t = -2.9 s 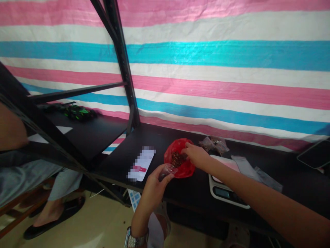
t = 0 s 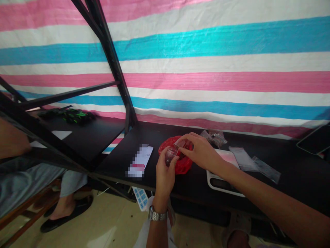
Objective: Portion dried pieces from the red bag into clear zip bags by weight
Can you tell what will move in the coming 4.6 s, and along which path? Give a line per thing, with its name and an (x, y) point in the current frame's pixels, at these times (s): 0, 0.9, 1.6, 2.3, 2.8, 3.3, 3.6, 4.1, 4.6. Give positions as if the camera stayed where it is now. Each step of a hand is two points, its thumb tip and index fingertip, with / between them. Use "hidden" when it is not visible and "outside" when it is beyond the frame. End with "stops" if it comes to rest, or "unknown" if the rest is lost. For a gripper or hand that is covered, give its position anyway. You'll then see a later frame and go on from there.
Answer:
clear zip bag of dried pieces: (171, 156) (160, 161) (164, 159) (166, 156) (155, 162) (157, 160) stops
small clear scoop cup: (179, 145) (172, 157) (177, 145) (172, 142) (176, 154) hidden hidden hidden (174, 156)
left hand: (175, 155)/(170, 147) (163, 156)/(166, 153) (167, 157)/(163, 149) (170, 156)/(164, 147) (159, 159)/(157, 153) (158, 154)/(162, 151) (153, 153)/(158, 150) (153, 151)/(156, 149) (153, 151)/(156, 147)
right hand: (181, 149)/(178, 146) (175, 159)/(174, 157) (178, 144)/(178, 145) (175, 147)/(172, 142) (178, 153)/(178, 152) (174, 155)/(172, 154) (172, 158)/(171, 158) (171, 158)/(172, 158) (176, 155)/(175, 156)

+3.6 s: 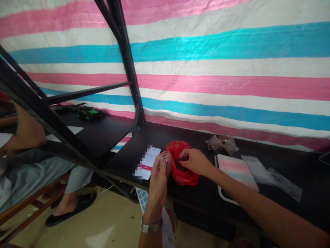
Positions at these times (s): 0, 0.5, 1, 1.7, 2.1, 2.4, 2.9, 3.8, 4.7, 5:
clear zip bag of dried pieces: (166, 162) (165, 162) (166, 161) (176, 162) (178, 164) (175, 163) (159, 161) (168, 168) (171, 164) (176, 165)
small clear scoop cup: hidden hidden (184, 160) (190, 156) (186, 155) (181, 153) (183, 166) hidden (182, 155) (182, 155)
left hand: (163, 156)/(168, 152) (163, 154)/(166, 152) (163, 153)/(166, 149) (179, 163)/(176, 152) (181, 164)/(179, 151) (179, 163)/(176, 151) (161, 158)/(161, 152) (164, 160)/(169, 157) (176, 164)/(169, 152) (179, 164)/(175, 153)
right hand: (181, 162)/(180, 162) (180, 161)/(181, 161) (186, 159)/(185, 160) (193, 153)/(192, 154) (188, 157)/(187, 155) (184, 157)/(184, 155) (187, 163)/(186, 162) (182, 168)/(182, 168) (186, 156)/(184, 153) (185, 161)/(183, 157)

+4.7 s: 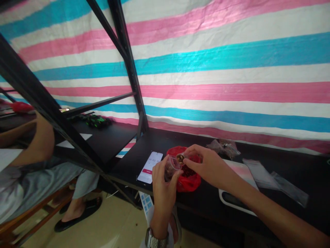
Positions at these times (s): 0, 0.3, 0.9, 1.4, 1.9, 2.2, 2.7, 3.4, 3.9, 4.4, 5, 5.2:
clear zip bag of dried pieces: (172, 168) (176, 169) (162, 171) (170, 179) (166, 175) (167, 170) (175, 168) (166, 170) (192, 177) (185, 177) (183, 167) (183, 169)
small clear scoop cup: (181, 159) (182, 160) (187, 170) (185, 168) (183, 166) (187, 158) (182, 159) hidden hidden hidden hidden hidden
left hand: (177, 168)/(169, 156) (179, 168)/(175, 157) (166, 165)/(164, 160) (171, 168)/(172, 166) (168, 166)/(167, 163) (172, 168)/(165, 158) (178, 168)/(174, 156) (161, 163)/(161, 153) (183, 164)/(188, 157) (171, 168)/(170, 162) stops
right hand: (185, 160)/(183, 157) (184, 164)/(182, 161) (189, 170)/(188, 169) (185, 173)/(183, 175) (185, 168)/(185, 167) (188, 160)/(189, 159) (184, 163)/(183, 160) (186, 167)/(186, 167) (195, 167)/(189, 169) (183, 166)/(180, 172) (182, 160)/(181, 167) (182, 159)/(182, 167)

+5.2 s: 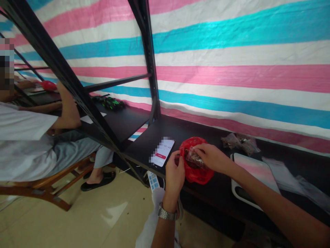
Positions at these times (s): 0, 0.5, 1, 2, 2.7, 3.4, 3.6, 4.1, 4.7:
clear zip bag of dried pieces: (195, 158) (193, 159) (196, 155) (196, 160) (195, 159) (204, 154) (201, 158) (199, 158) (216, 159)
left hand: (182, 155)/(182, 152) (182, 155)/(182, 152) (183, 154)/(182, 153) (181, 155)/(182, 152) (178, 154)/(181, 152) (187, 156)/(189, 157) (189, 160)/(191, 163) (186, 161)/(188, 162) (201, 157)/(206, 154)
right hand: (196, 148)/(194, 156) (195, 151)/(193, 154) (196, 150)/(193, 153) (198, 148)/(194, 151) (198, 151)/(194, 153) (207, 147)/(201, 149) (201, 150)/(196, 155) (199, 150)/(195, 155) (223, 153)/(214, 154)

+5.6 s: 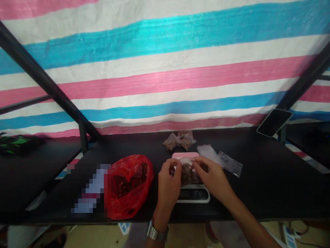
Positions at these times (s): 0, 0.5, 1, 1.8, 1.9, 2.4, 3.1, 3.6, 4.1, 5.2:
clear zip bag of dried pieces: (188, 172) (186, 168) (186, 168) (186, 168) (186, 168) (187, 167) (133, 186) (136, 190) (136, 189) (135, 183)
left hand: (179, 162)/(181, 164) (168, 157)/(170, 155) (157, 166)/(162, 166) (161, 165)/(166, 166) (161, 166)/(166, 167) (160, 168)/(166, 168) (128, 180)/(133, 177) (128, 186)/(136, 179) (128, 188)/(135, 181) (123, 185)/(127, 175)
right hand: (194, 163)/(189, 162) (204, 156)/(200, 152) (221, 154)/(215, 153) (201, 153)/(198, 153) (198, 152)/(196, 153) (196, 154)/(195, 157) (138, 173)/(136, 173) (128, 178)/(127, 179) (130, 177)/(129, 179) (146, 159)/(149, 159)

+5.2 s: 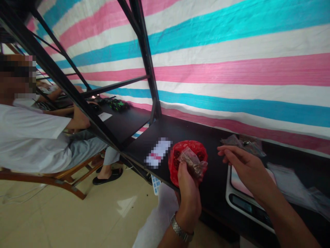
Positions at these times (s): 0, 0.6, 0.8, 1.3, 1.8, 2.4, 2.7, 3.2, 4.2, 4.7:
clear zip bag of dried pieces: (192, 163) (201, 160) (215, 164) (259, 181) (257, 181) (257, 181) (257, 181) (257, 180) (196, 164) (189, 165)
left hand: (184, 160)/(188, 154) (194, 162)/(195, 155) (211, 164)/(216, 157) (229, 163)/(232, 157) (222, 162)/(226, 160) (218, 159)/(223, 161) (217, 159)/(222, 161) (218, 160)/(224, 162) (192, 163)/(204, 171) (184, 161)/(196, 166)
right hand: (222, 149)/(217, 149) (217, 158)/(209, 156) (228, 161)/(221, 160) (277, 172)/(272, 172) outside (301, 172)/(286, 170) (286, 170)/(274, 167) (276, 170)/(269, 170) (195, 153)/(194, 161) (184, 154)/(193, 164)

